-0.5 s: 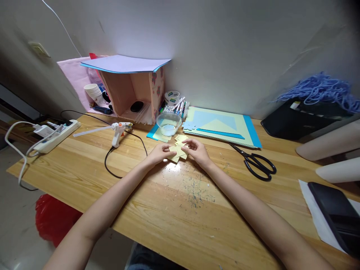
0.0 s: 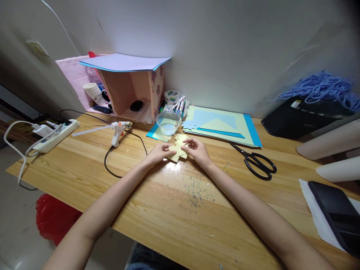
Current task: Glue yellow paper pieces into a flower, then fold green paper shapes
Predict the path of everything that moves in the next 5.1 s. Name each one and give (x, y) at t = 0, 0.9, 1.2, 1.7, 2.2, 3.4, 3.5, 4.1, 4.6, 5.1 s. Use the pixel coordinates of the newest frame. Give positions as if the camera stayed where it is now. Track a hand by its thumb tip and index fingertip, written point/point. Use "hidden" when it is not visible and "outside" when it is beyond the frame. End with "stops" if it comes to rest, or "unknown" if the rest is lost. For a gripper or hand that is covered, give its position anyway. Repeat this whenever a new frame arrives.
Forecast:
white hot glue gun: (118, 130) (118, 130) (118, 130) (118, 130) (120, 129) (146, 158) (146, 159) (147, 159) (146, 160) (145, 162)
yellow paper flower: (178, 152) (175, 155) (167, 149) (93, 151) (88, 153) (125, 164) stops
left hand: (178, 152)/(179, 148) (178, 153)/(178, 152) (164, 150)/(162, 149) (91, 155)/(88, 155) (87, 156)/(86, 157) (122, 169)/(122, 171) (122, 170)/(121, 171) (124, 169)/(123, 171) stops
right hand: (182, 147)/(184, 143) (181, 149)/(183, 145) (188, 142)/(185, 141) (124, 147)/(130, 142) (115, 135)/(117, 138) (145, 164)/(142, 168) (146, 164)/(143, 167) (146, 165)/(144, 168) (145, 166)/(143, 170) (145, 167)/(145, 176)

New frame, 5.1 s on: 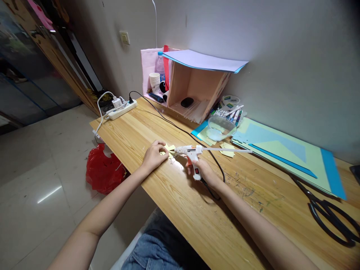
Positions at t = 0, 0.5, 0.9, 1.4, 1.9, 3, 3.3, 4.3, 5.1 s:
white hot glue gun: (192, 154) (191, 154) (191, 153) (191, 152) (192, 152) (201, 150) (202, 149) (202, 148) (179, 129)
right hand: (192, 159)/(187, 166) (192, 158)/(190, 169) (191, 157)/(190, 169) (191, 157)/(190, 168) (192, 154)/(185, 161) (204, 152)/(194, 155) (204, 152)/(193, 155) (203, 152)/(192, 154) (178, 136)/(175, 132)

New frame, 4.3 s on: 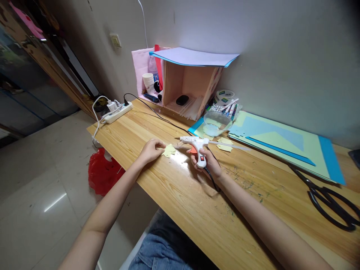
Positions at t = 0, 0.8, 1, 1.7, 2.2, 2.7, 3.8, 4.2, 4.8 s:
white hot glue gun: (198, 146) (175, 128) stops
yellow paper flower: (169, 151) (167, 152) (171, 150) (224, 148) (216, 152) (216, 151) (212, 151) stops
left hand: (165, 150)/(165, 148) (166, 154)/(162, 148) (169, 153)/(164, 151) (224, 162)/(225, 143) (218, 151)/(212, 153) (217, 150)/(211, 152) (214, 150)/(210, 147) (212, 149)/(208, 145) (213, 145)/(208, 145)
right hand: (199, 149)/(189, 152) (175, 135)/(172, 131) (174, 137)/(172, 133) (229, 146)/(227, 150) (225, 147)/(225, 149) (216, 158)/(214, 160) (234, 144)/(229, 145) (231, 144)/(236, 139) (224, 151)/(225, 146)

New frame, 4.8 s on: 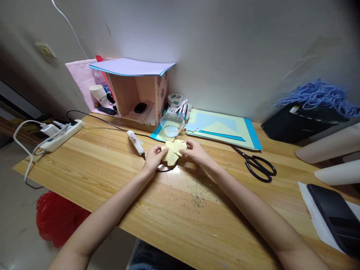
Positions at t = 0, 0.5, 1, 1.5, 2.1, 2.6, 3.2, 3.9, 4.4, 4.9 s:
white hot glue gun: (136, 142) (136, 142) (136, 142) (136, 142) (136, 142) (136, 142) (136, 142) (145, 141) (153, 144) (153, 144)
yellow paper flower: (172, 154) (172, 153) (172, 153) (173, 154) (173, 154) (171, 160) (113, 158) (121, 165) (122, 167) (122, 168)
left hand: (169, 148)/(168, 149) (170, 149)/(168, 149) (169, 149)/(168, 148) (170, 149)/(168, 149) (170, 149)/(168, 148) (173, 154)/(172, 154) (114, 163)/(115, 161) (122, 173)/(122, 171) (123, 172)/(121, 163) (114, 170)/(120, 162)
right hand: (180, 152)/(180, 146) (178, 151)/(180, 147) (178, 151)/(180, 147) (178, 152)/(179, 147) (178, 149)/(179, 148) (176, 152)/(178, 152) (151, 151)/(153, 149) (143, 152)/(143, 150) (151, 154)/(151, 153) (150, 155)/(151, 154)

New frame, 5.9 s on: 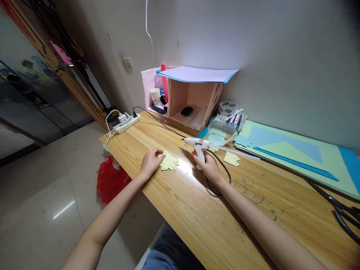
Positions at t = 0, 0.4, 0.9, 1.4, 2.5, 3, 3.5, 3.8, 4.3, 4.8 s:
white hot glue gun: (199, 146) (199, 146) (198, 147) (192, 151) (187, 158) (187, 158) (189, 155) (190, 155) (195, 150) (199, 146)
left hand: (165, 155)/(163, 153) (165, 154)/(165, 153) (170, 160)/(169, 159) (168, 162)/(169, 163) (166, 161)/(168, 164) (166, 161)/(168, 164) (165, 160)/(168, 162) (168, 162)/(168, 163) (170, 163)/(168, 163) (172, 158)/(168, 157)
right hand: (195, 157)/(194, 154) (195, 156)/(194, 154) (195, 157)/(193, 155) (190, 158)/(192, 164) (187, 165)/(191, 172) (187, 165)/(192, 171) (189, 164)/(189, 169) (190, 163)/(189, 169) (197, 156)/(196, 163) (200, 153)/(200, 160)

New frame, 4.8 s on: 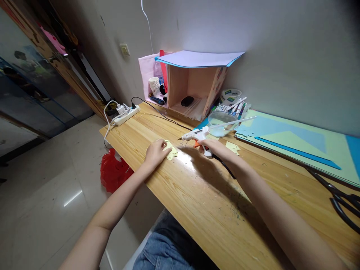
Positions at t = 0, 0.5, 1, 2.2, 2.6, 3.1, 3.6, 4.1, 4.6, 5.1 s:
white hot glue gun: (198, 136) (192, 140) (197, 135) (178, 130) stops
yellow paper flower: (170, 150) (171, 151) (170, 150) (183, 151) (237, 158) (233, 157) (226, 163) (227, 165) (225, 161) (228, 165)
left hand: (170, 148)/(167, 147) (169, 146)/(169, 147) (168, 147)/(168, 147) (183, 147)/(177, 140) (227, 164)/(235, 164) (221, 158)/(227, 143) (224, 154)/(224, 159) (231, 164)/(228, 163) (229, 159)/(226, 157) (231, 162)/(228, 163)
right hand: (198, 142)/(198, 150) (192, 147)/(190, 153) (195, 142)/(196, 150) (202, 147)/(202, 144) (240, 156)/(231, 159) (246, 159)/(245, 152) (238, 164)/(241, 155) (232, 166)/(233, 160) (233, 165)/(231, 169) (233, 168)/(228, 164)

